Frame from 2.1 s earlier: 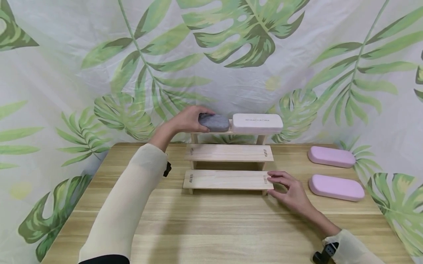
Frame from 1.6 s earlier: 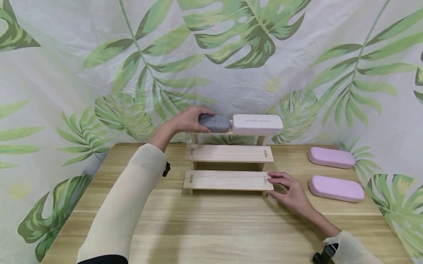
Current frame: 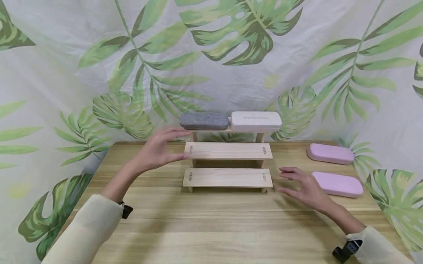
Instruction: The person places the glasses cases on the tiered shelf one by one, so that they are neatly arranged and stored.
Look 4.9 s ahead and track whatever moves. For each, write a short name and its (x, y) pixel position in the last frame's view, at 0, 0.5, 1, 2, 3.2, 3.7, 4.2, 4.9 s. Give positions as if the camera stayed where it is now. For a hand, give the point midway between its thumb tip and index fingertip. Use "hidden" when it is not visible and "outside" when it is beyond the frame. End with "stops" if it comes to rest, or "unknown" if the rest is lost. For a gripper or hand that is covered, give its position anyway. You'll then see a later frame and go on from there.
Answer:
left hand: (183, 146) (171, 168) (173, 177) (180, 177) (181, 178) stops
right hand: (271, 182) (286, 178) (300, 180) (319, 182) stops

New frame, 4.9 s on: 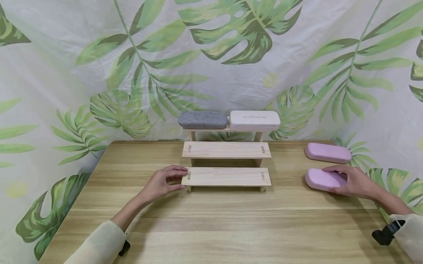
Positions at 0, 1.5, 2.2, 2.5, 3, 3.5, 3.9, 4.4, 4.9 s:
pink glasses case: (332, 181) (320, 168) (314, 165) (310, 163) (301, 160) (294, 157) (284, 155) (267, 153) (257, 152)
right hand: (316, 179) (307, 167) (300, 166) (296, 162) (288, 158) (279, 156) (269, 155) (254, 154) (243, 151)

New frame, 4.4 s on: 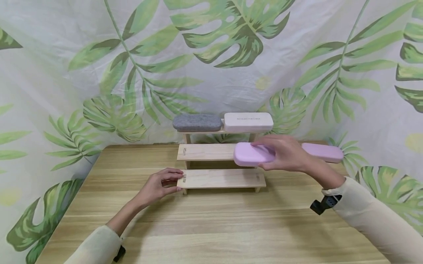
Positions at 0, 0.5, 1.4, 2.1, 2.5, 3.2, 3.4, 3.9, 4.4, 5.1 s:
pink glasses case: (260, 154) (250, 153) (231, 151) (219, 149) (213, 149) (205, 150) (203, 150) (201, 150) stops
right hand: (247, 155) (237, 153) (220, 151) (207, 149) (201, 149) (194, 150) (192, 150) (190, 149) (188, 149) (191, 150)

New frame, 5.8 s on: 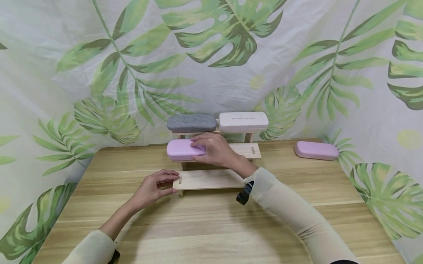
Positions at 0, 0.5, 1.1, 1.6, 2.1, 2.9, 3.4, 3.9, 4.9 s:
right hand: (184, 151) (185, 152) (194, 152) (207, 156) (221, 157) (249, 157) (266, 153) (278, 150) (292, 150)

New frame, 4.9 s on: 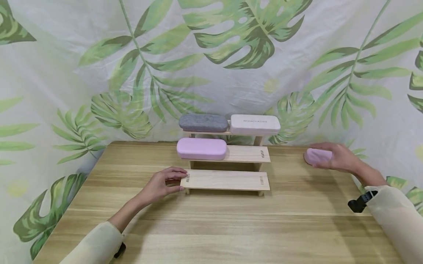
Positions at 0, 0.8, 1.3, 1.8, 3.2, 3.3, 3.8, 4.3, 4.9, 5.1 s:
pink glasses case: (327, 158) (327, 158) (326, 158) (326, 158) (328, 164) (328, 164) (328, 167) (328, 168) (327, 165) (326, 163)
right hand: (303, 155) (309, 158) (310, 158) (311, 159) (313, 163) (314, 163) (313, 166) (312, 166) (311, 162) (310, 162)

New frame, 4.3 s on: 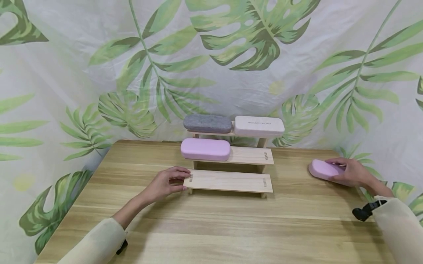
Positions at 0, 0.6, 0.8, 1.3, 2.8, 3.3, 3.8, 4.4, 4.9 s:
pink glasses case: (332, 172) (331, 168) (331, 166) (324, 162) (297, 156) (288, 154) (282, 152) (274, 153) (267, 154)
right hand: (317, 169) (315, 165) (314, 164) (309, 161) (286, 156) (276, 154) (269, 153) (261, 154) (254, 154)

